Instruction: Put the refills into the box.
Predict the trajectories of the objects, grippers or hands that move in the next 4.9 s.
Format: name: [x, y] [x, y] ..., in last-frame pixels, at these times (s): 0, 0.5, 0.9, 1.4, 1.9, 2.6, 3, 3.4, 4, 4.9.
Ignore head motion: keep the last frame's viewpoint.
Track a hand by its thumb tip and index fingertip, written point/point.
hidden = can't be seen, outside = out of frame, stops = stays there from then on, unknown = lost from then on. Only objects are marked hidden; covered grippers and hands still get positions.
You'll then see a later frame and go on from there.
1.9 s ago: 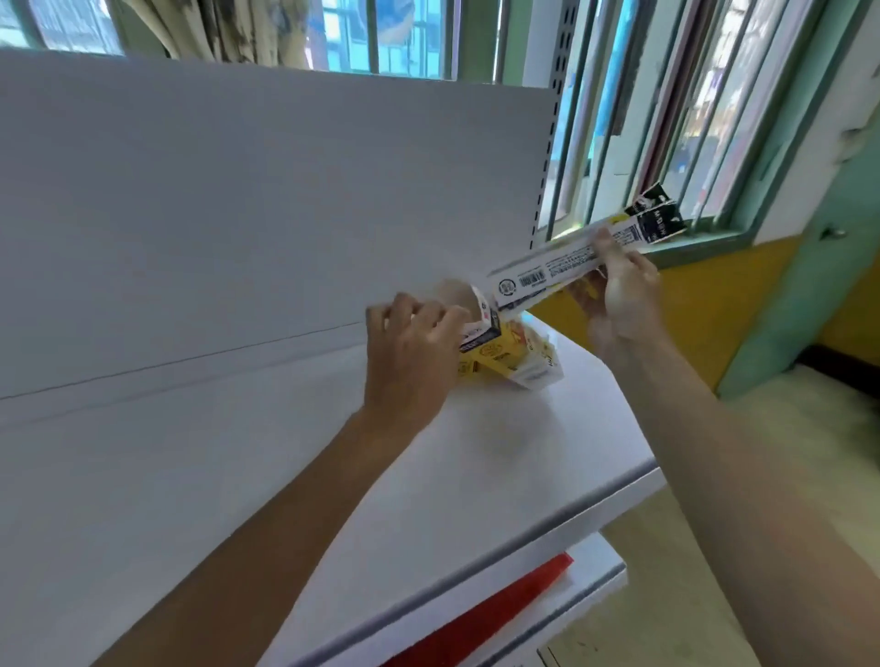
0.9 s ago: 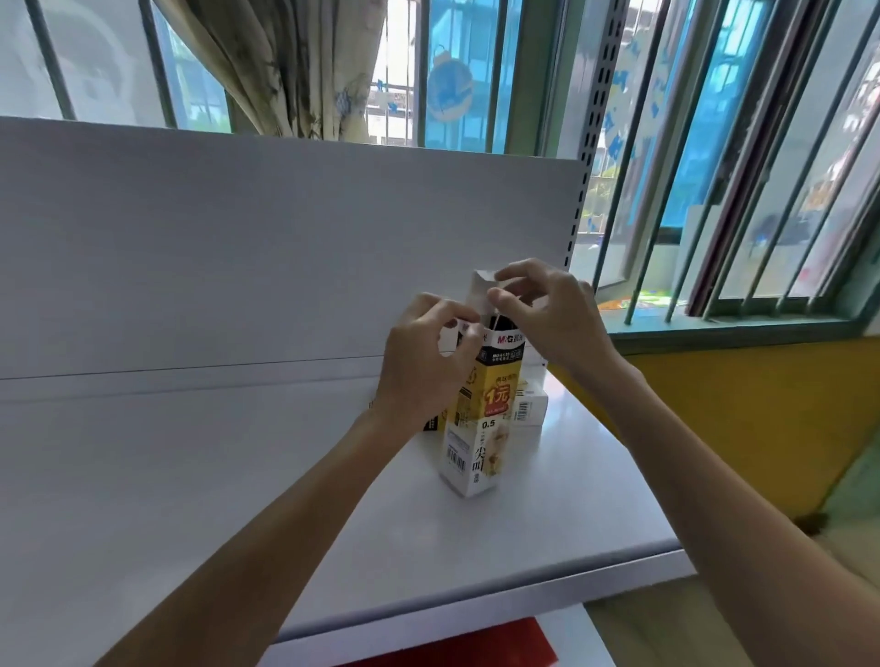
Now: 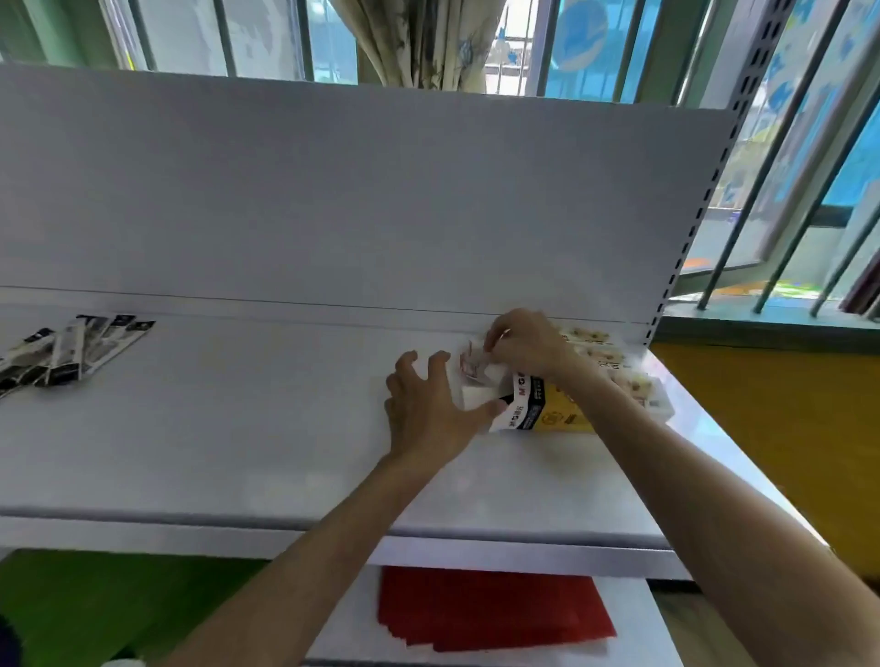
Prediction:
yellow and white refill box: [567, 408] [605, 415] [605, 415] [605, 415] [605, 415] [605, 415] [605, 415] [605, 415] [605, 415] [598, 387]
bunch of black-topped refill packets: hidden hidden hidden [82, 349] [38, 260] [34, 334] outside [87, 305] [329, 382] [669, 339]
left hand: [502, 400]/[447, 353] [402, 402]/[381, 367] outside outside outside/[3, 354] outside outside [26, 326]/[50, 335] [284, 407]/[265, 443] [521, 355]/[526, 346]
right hand: [493, 352]/[488, 355] [415, 325]/[416, 317] [97, 359]/[115, 339] [95, 367]/[42, 363] [15, 222]/[25, 246] outside outside [60, 273]/[63, 284] [304, 327]/[285, 339] [644, 302]/[616, 312]

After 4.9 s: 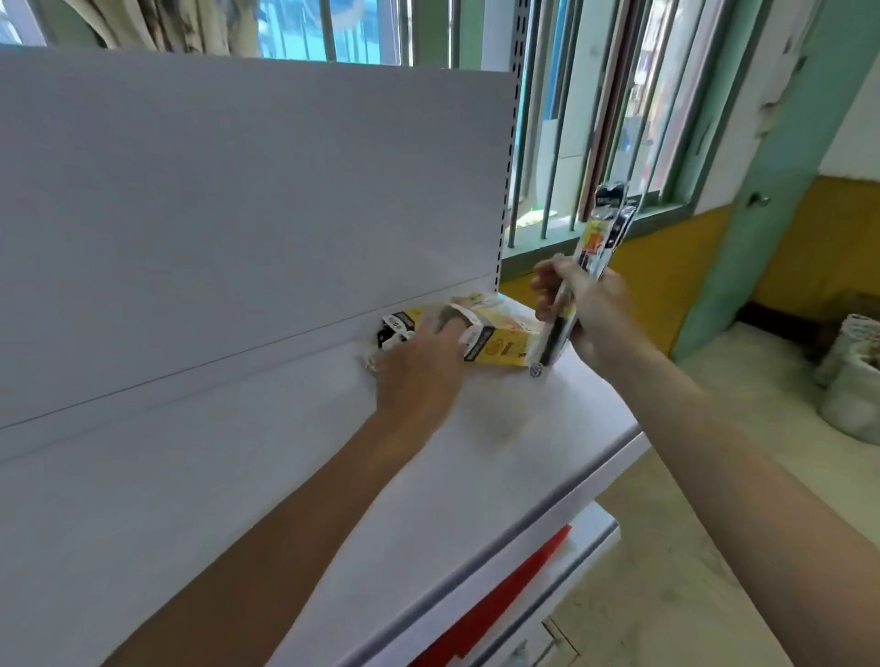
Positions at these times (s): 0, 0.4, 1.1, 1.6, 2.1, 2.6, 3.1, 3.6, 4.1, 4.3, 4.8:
yellow and white refill box: [498, 342] [471, 346] [455, 347] [453, 347] [485, 343] [504, 359] stops
bunch of black-topped refill packets: [580, 282] [665, 98] [494, 240] hidden hidden hidden hidden hidden hidden hidden hidden
left hand: [453, 343]/[453, 332] [510, 252]/[503, 251] [504, 274]/[479, 248] [491, 262]/[450, 231] [428, 298]/[437, 326] [232, 501]/[208, 465] unknown
right hand: [552, 257]/[536, 273] [616, 73]/[610, 99] [479, 155]/[486, 130] [488, 255]/[472, 238] [504, 347]/[474, 318] [282, 415]/[261, 348] outside outside outside outside outside

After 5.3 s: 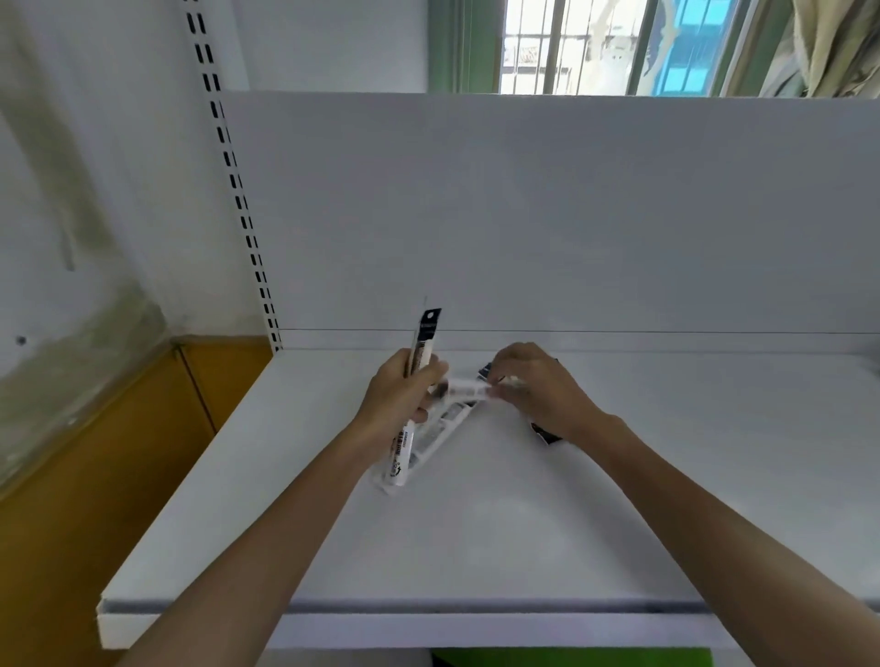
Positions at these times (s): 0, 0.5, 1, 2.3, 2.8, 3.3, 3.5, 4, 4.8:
bunch of black-topped refill packets: [413, 395] [455, 380] [768, 436] outside outside outside outside hidden hidden
left hand: [441, 360]/[439, 366] [473, 340]/[486, 352] [827, 443]/[828, 461] outside outside outside outside outside outside
right hand: [491, 391]/[489, 384] [471, 381]/[462, 395] [799, 384]/[792, 385] outside outside outside outside outside outside

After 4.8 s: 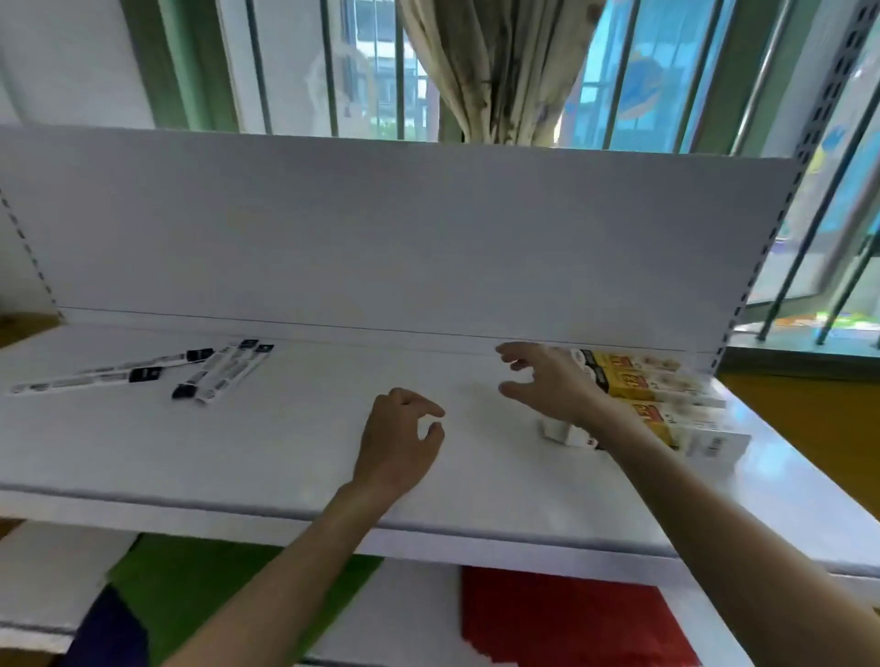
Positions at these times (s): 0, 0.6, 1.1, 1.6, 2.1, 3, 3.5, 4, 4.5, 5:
yellow and white refill box: [674, 433] [674, 433] [674, 433] [674, 433] [674, 433] [674, 433] [674, 433] [674, 433] [651, 433] [668, 414]
bunch of black-topped refill packets: [110, 374] [110, 374] [126, 378] [115, 353] [103, 352] [183, 345] [384, 376] [594, 423] [756, 394] [744, 337]
left hand: [437, 420]/[445, 407] [23, 448]/[48, 424] [52, 385]/[60, 369] [22, 346]/[37, 358] [66, 344]/[77, 348] [137, 340]/[161, 336] [335, 439]/[354, 427] [489, 469]/[499, 461] [592, 438]/[576, 407] [602, 385]/[613, 377]
right hand: [496, 383]/[495, 343] [154, 392]/[152, 385] [154, 354]/[141, 354] [186, 338]/[180, 331] [129, 340]/[121, 331] [149, 325]/[144, 329] [331, 347]/[347, 362] [565, 396]/[540, 414] [728, 366]/[694, 383] [718, 312]/[695, 331]

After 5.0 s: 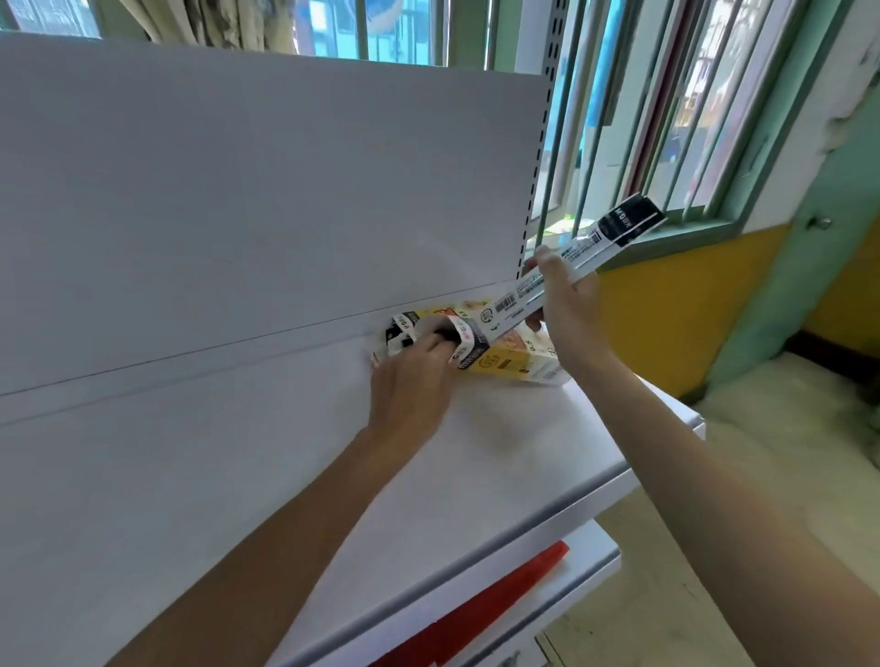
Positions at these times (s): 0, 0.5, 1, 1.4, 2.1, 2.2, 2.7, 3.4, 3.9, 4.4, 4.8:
yellow and white refill box: [505, 355] [497, 335] [478, 333] [471, 330] [481, 363] [467, 376] [512, 362] stops
bunch of black-topped refill packets: [567, 270] [578, 163] [520, 223] [501, 250] hidden hidden hidden hidden hidden hidden hidden
left hand: [447, 355]/[454, 342] [517, 277]/[515, 274] [506, 275]/[504, 261] [498, 296]/[503, 249] [466, 364]/[430, 356] [472, 401]/[428, 385] [214, 546]/[191, 507] outside outside outside outside
right hand: [541, 248]/[526, 274] [547, 165]/[575, 205] [494, 239]/[514, 247] [500, 221]/[507, 248] [521, 373]/[483, 334] [511, 381]/[476, 355] [233, 429]/[222, 374] outside outside outside outside

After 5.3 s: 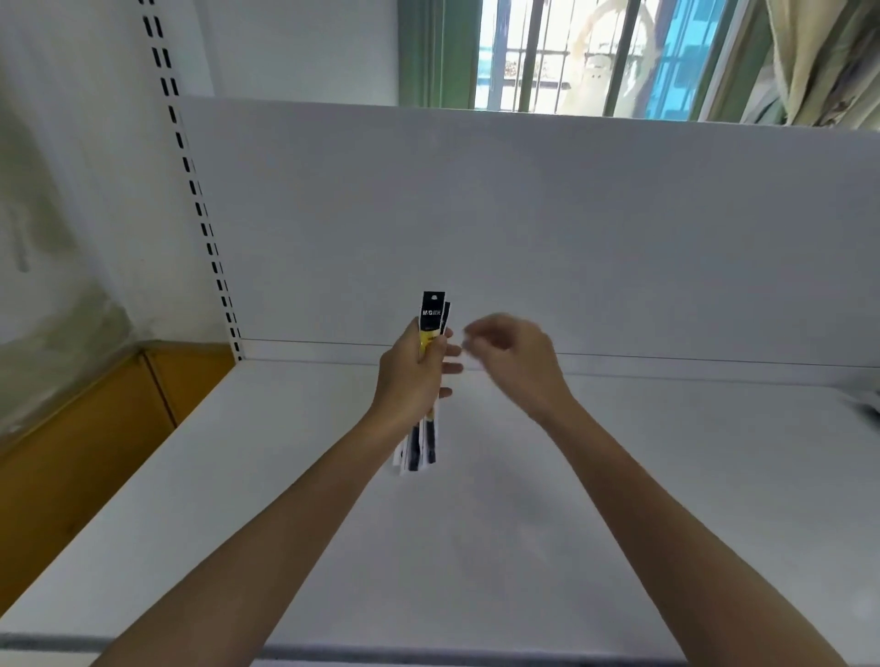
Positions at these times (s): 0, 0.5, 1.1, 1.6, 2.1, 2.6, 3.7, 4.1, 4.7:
bunch of black-topped refill packets: [428, 381] [542, 389] outside outside outside outside outside outside hidden
left hand: [441, 331]/[452, 333] [563, 383]/[563, 411] outside outside outside outside outside outside outside
right hand: [460, 339]/[457, 333] [571, 309]/[563, 313] outside outside outside outside outside outside outside

